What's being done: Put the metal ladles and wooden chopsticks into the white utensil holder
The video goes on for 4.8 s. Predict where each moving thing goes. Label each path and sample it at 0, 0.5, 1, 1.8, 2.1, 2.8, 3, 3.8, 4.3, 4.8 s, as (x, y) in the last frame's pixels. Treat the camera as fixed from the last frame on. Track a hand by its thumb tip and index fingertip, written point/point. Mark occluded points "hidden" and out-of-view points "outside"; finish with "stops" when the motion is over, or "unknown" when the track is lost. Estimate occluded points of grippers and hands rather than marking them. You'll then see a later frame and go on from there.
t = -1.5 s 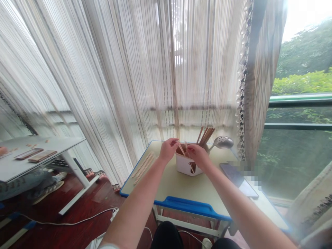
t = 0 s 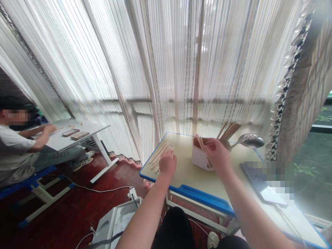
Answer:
light wooden chopstick: (166, 158) (165, 158) (164, 158) (201, 153) (218, 136) (214, 142) (210, 149) (211, 156) (210, 155) (211, 160)
left hand: (174, 154)/(174, 152) (162, 164)/(163, 163) (160, 164)/(162, 163) (185, 168)/(187, 165) (201, 147)/(198, 142) (207, 142)/(206, 142) (207, 143)/(207, 143) (208, 138)/(206, 135) (206, 139)/(204, 136) (200, 142)/(194, 134)
right hand: (203, 147)/(205, 143) (182, 170)/(182, 168) (184, 170)/(183, 169) (198, 159)/(195, 156) (214, 141)/(212, 139) (213, 147)/(211, 149) (210, 148)/(208, 148) (210, 149)/(206, 149) (209, 149)/(204, 146) (208, 150)/(206, 146)

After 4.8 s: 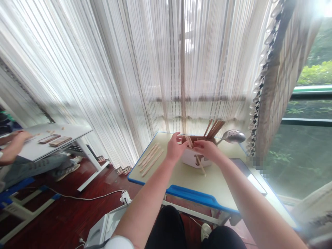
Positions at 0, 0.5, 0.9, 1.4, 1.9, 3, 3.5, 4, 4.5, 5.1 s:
light wooden chopstick: (198, 158) (211, 177) (209, 176) (210, 126) (196, 142) (193, 148) stops
light wooden chopstick: (153, 163) (153, 163) (153, 163) (153, 163) (153, 163) (156, 162) (157, 162) (160, 161) (159, 150) (180, 123)
left hand: (186, 142)/(180, 133) (158, 168)/(158, 164) (159, 169)/(158, 166) (158, 168)/(157, 166) (158, 168)/(157, 167) (152, 168)/(155, 165) (155, 165)/(153, 164) (156, 166)/(156, 165) (158, 154)/(159, 153) (178, 129)/(179, 129)
right hand: (195, 148)/(193, 144) (205, 157)/(204, 151) (215, 187)/(211, 189) (208, 135)/(207, 133) (193, 143)/(194, 142) (186, 168)/(182, 164) (184, 170)/(181, 167) (185, 171)/(181, 169) (184, 159)/(181, 155) (180, 116)/(181, 111)

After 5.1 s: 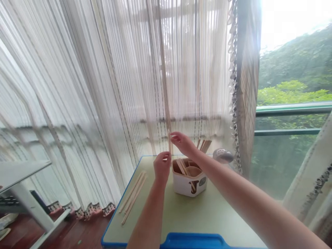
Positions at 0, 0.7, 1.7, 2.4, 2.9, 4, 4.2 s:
light wooden chopstick: (170, 147) (172, 154) (174, 161) (173, 163) (173, 163) hidden hidden
light wooden chopstick: (134, 200) (134, 200) (134, 200) (134, 200) (134, 192) (145, 187) (150, 180)
left hand: (169, 155)/(170, 154) (173, 158)/(172, 155) (172, 163)/(172, 162) (153, 170)/(153, 167) (133, 205)/(133, 203) (132, 211)/(136, 203) (138, 210)/(141, 203)
right hand: (171, 140)/(170, 135) (172, 147)/(169, 147) (171, 149)/(169, 146) (169, 152)/(166, 150) (148, 192)/(143, 190) (145, 189)/(142, 188) (148, 178)/(145, 182)

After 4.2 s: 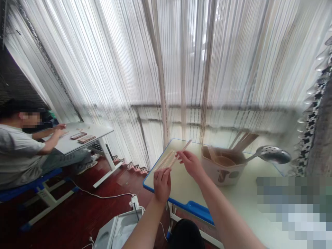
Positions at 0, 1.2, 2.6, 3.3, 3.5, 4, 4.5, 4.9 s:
light wooden chopstick: (179, 155) (208, 132) (210, 147) (206, 148) stops
left hand: (168, 173)/(171, 170) (206, 144)/(207, 142) (202, 142)/(201, 140) (200, 142)/(201, 140) (199, 142)/(200, 141) (199, 144)/(200, 139) (203, 143)/(201, 142) (203, 142)/(201, 141)
right hand: (179, 152)/(175, 155) (211, 132)/(209, 132) (212, 136)/(209, 135) (210, 138)/(205, 138) (211, 138)/(207, 137) (208, 140)/(206, 140) (203, 135)/(203, 136) (211, 131)/(210, 133)

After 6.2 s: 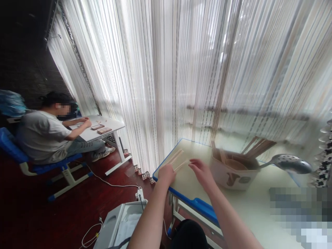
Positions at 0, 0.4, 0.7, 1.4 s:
light wooden chopstick: (179, 167) (193, 165) (216, 148) (216, 137)
left hand: (173, 172)/(172, 172) (184, 173)/(184, 174) (206, 155)/(206, 154) (214, 143)/(213, 143)
right hand: (191, 164)/(189, 162) (198, 163)/(194, 163) (221, 139)/(218, 140) (218, 120)/(215, 123)

